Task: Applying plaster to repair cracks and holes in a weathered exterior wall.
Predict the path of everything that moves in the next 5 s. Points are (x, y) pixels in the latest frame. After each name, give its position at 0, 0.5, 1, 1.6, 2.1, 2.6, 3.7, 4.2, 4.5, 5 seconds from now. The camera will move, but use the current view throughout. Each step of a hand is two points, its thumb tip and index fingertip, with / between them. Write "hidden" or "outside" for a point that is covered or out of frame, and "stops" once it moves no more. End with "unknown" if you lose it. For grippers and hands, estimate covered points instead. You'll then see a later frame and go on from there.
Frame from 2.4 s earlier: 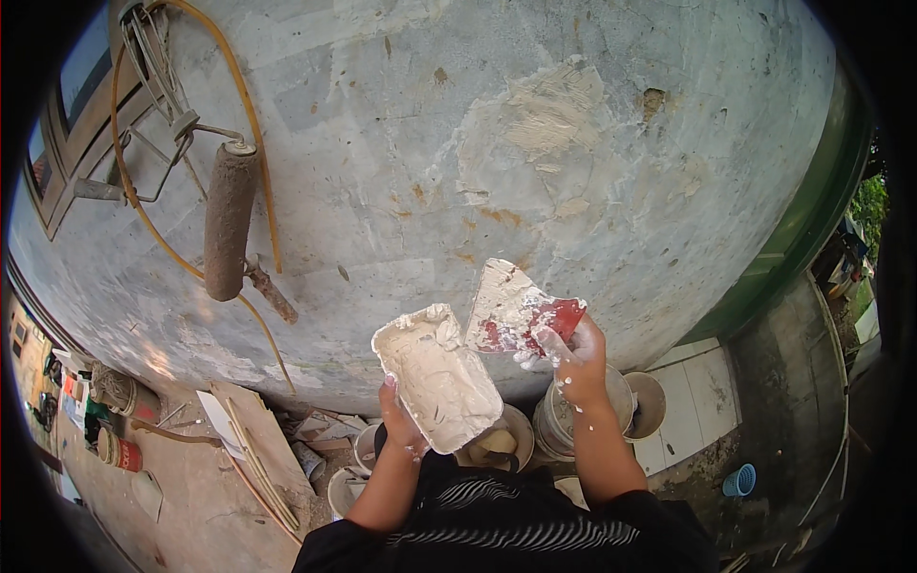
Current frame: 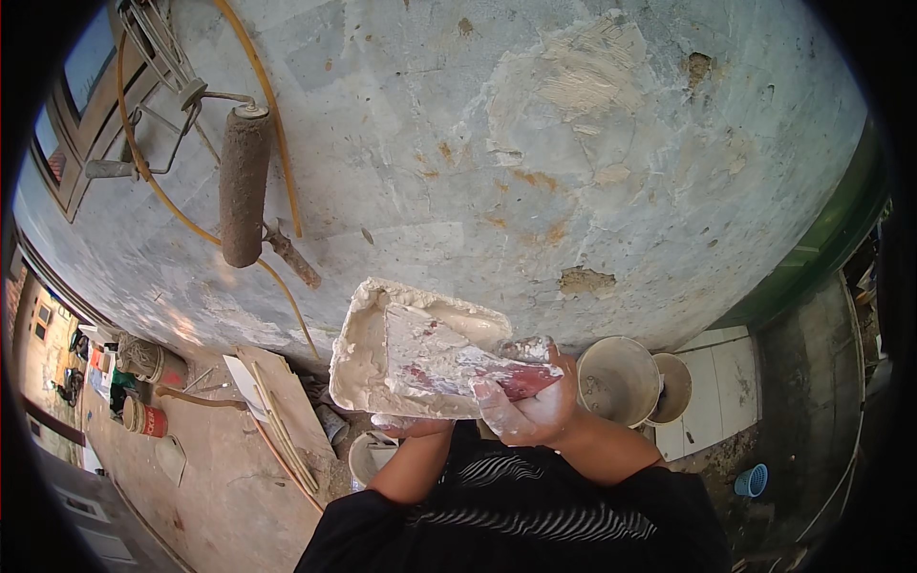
red plaster-covered putty scraper: (458, 362) (436, 360) (461, 338) (506, 295) (710, 212) (731, 127) (677, 101) (670, 126) (688, 139) (675, 125)
right hand: (480, 387)/(490, 357) (459, 393)/(455, 369) (471, 360)/(472, 330) (526, 311)/(525, 286) (703, 244)/(701, 225) (721, 153)/(723, 146) (686, 144)/(692, 123) (682, 174)/(679, 153) (698, 186)/(697, 165) (688, 175)/(687, 152)

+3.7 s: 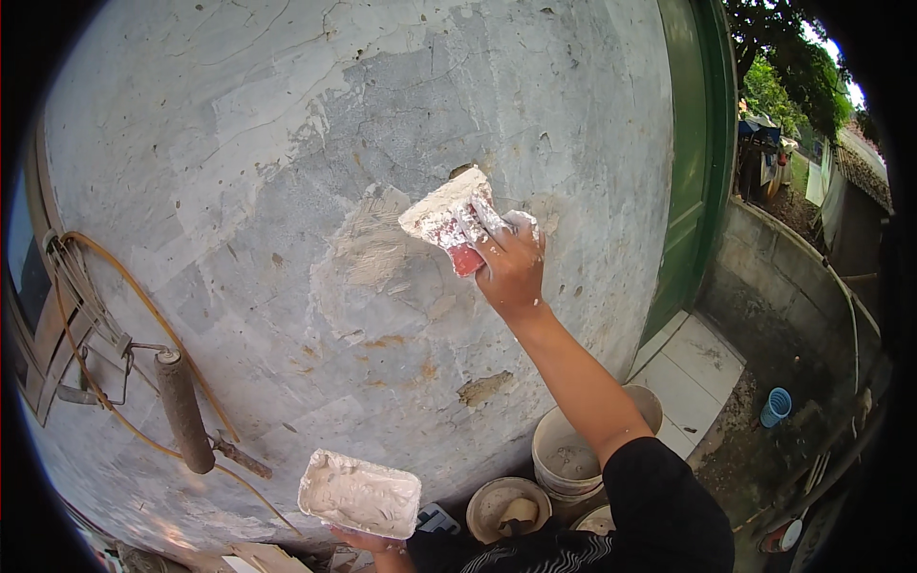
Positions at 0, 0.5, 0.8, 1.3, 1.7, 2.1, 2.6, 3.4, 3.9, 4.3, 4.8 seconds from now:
white rectangular plaster tub: (360, 494) (363, 491) (362, 490) (364, 490) (367, 488) (360, 494) (372, 477) (359, 498) (354, 494) (358, 485) (369, 489)
red plaster-covered putty scraper: (456, 221) (469, 238) (485, 241) (473, 234) (488, 226) (494, 262) (426, 425) (381, 481) (386, 488) (393, 483) (391, 478)
left hand: (326, 525)/(331, 483) (323, 521)/(331, 479) (326, 523)/(333, 479) (327, 521)/(335, 478) (329, 521)/(335, 480) (325, 526)/(329, 484) (342, 524)/(347, 466) (342, 541)/(344, 480) (346, 532)/(356, 473) (343, 521)/(365, 465) (351, 526)/(358, 476)
right hand: (480, 250)/(474, 231) (497, 269)/(486, 255) (513, 271)/(502, 257) (503, 267)/(492, 250) (512, 257)/(502, 239) (508, 285)/(505, 270) (444, 433)/(437, 424) (397, 503)/(390, 492) (396, 507)/(385, 480) (399, 492)/(391, 476) (412, 474)/(402, 465)

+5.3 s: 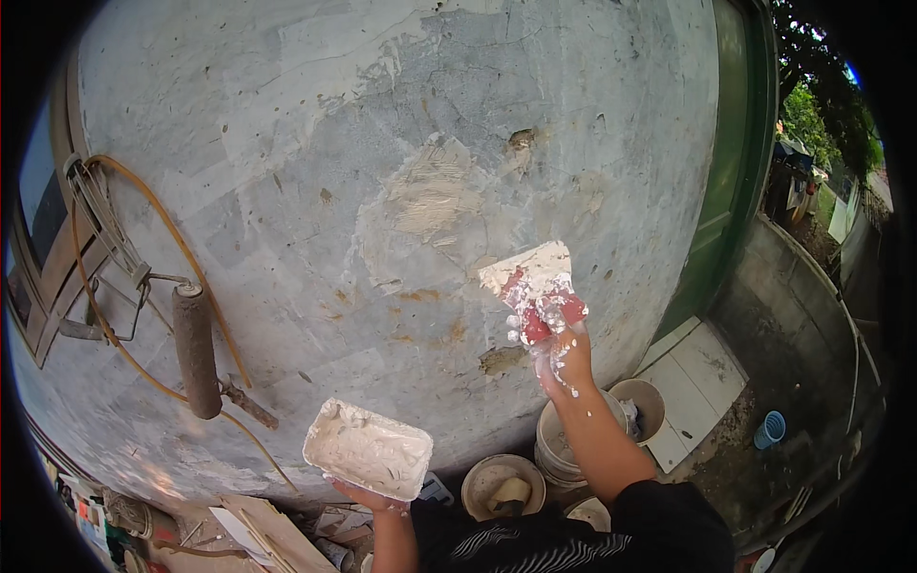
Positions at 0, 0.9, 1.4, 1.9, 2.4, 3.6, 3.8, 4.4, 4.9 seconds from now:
red plaster-covered putty scraper: (536, 289) (500, 171) (508, 205) (557, 149) (522, 177) (532, 236) (547, 173) (532, 299) (452, 397)
left hand: (327, 477)/(341, 431) (313, 474)/(325, 438) (320, 468)/(332, 432) (318, 474)/(328, 439) (325, 469)/(336, 435) (335, 464)/(348, 425) (333, 468)/(345, 427) (337, 473)/(350, 426) (351, 505)/(354, 439)
right hand: (545, 301)/(539, 288) (507, 205)/(509, 176) (523, 234)/(525, 215) (566, 170)/(568, 145) (538, 216)/(531, 201) (550, 265)/(539, 249) (557, 209)/(552, 188) (534, 320)/(529, 311) (475, 408)/(467, 400)

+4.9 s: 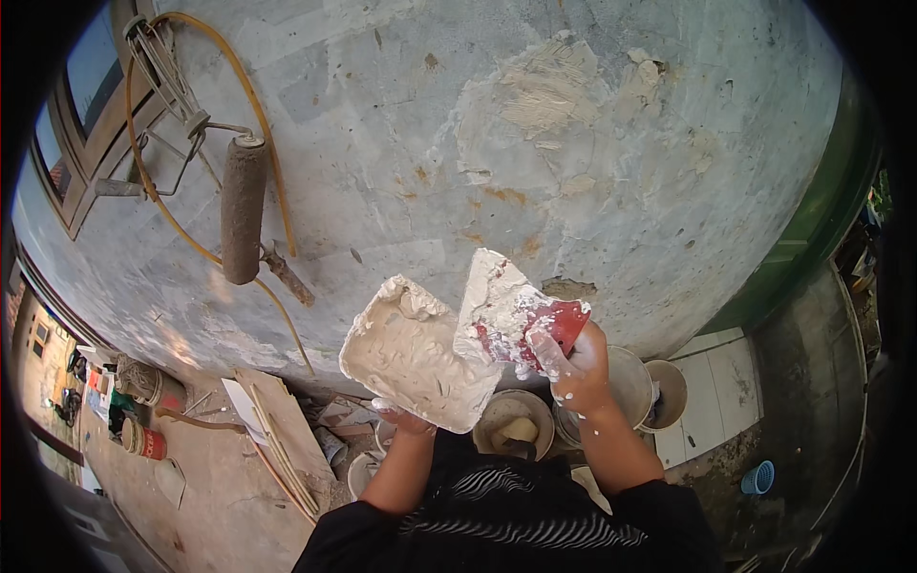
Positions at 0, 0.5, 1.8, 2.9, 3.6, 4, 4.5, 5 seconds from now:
white rectangular plaster tub: (417, 357) hidden (396, 350) (395, 346) (412, 344) (411, 338) (406, 346) (395, 344)
red plaster-covered putty scraper: (516, 315) (484, 345) (426, 398) (464, 362) (509, 337) (500, 354) (644, 224) (692, 109)
right hand: (538, 334)/(531, 323) (506, 368)/(508, 360) (472, 411)/(464, 395) (493, 380)/(490, 366) (523, 353)/(519, 338) (519, 362)/(514, 348) (644, 247)/(646, 228) (687, 133)/(696, 123)

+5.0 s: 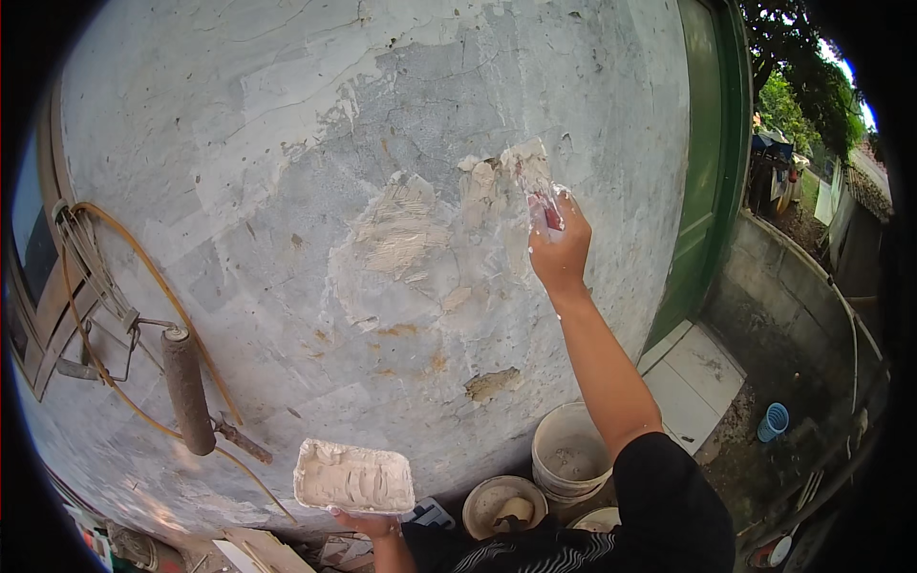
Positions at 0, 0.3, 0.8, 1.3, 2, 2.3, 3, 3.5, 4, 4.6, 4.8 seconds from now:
white rectangular plaster tub: (354, 477) (358, 473) (354, 476) (354, 480) (358, 473) (356, 475) (364, 476) (363, 479) (362, 484) (371, 475) (378, 476)
red plaster-covered putty scraper: (536, 186) (485, 188) (527, 178) (498, 174) (521, 182) (494, 191) (476, 203) (506, 272) (482, 246) (444, 414) (432, 433)
right hand: (538, 211)/(544, 196) (492, 229)/(495, 208) (538, 213)/(538, 191) (521, 205)/(521, 191) (539, 207)/(538, 194) (511, 216)/(513, 206) (491, 230)/(495, 221) (514, 296)/(517, 275) (495, 273)/(492, 249) (462, 407)/(456, 398) (448, 434)/(441, 430)

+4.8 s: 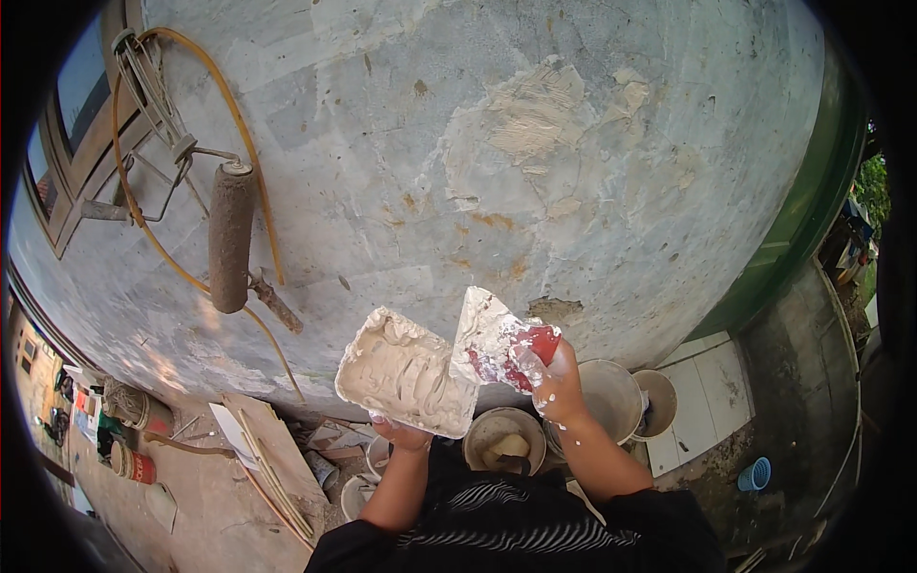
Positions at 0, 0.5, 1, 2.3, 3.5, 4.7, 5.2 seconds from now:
white rectangular plaster tub: (419, 375) (440, 385) (444, 391) (443, 397) (418, 371) (416, 368) (426, 369)
red plaster-covered putty scraper: (500, 342) (504, 325) (475, 338) (470, 325) (455, 399) (478, 375) (477, 372)
right hand: (517, 348)/(510, 341) (514, 350)/(512, 337) (486, 358)/(486, 346) (495, 356)/(490, 332) (472, 415)/(470, 391) (493, 386)/(497, 378) (495, 382)/(501, 374)

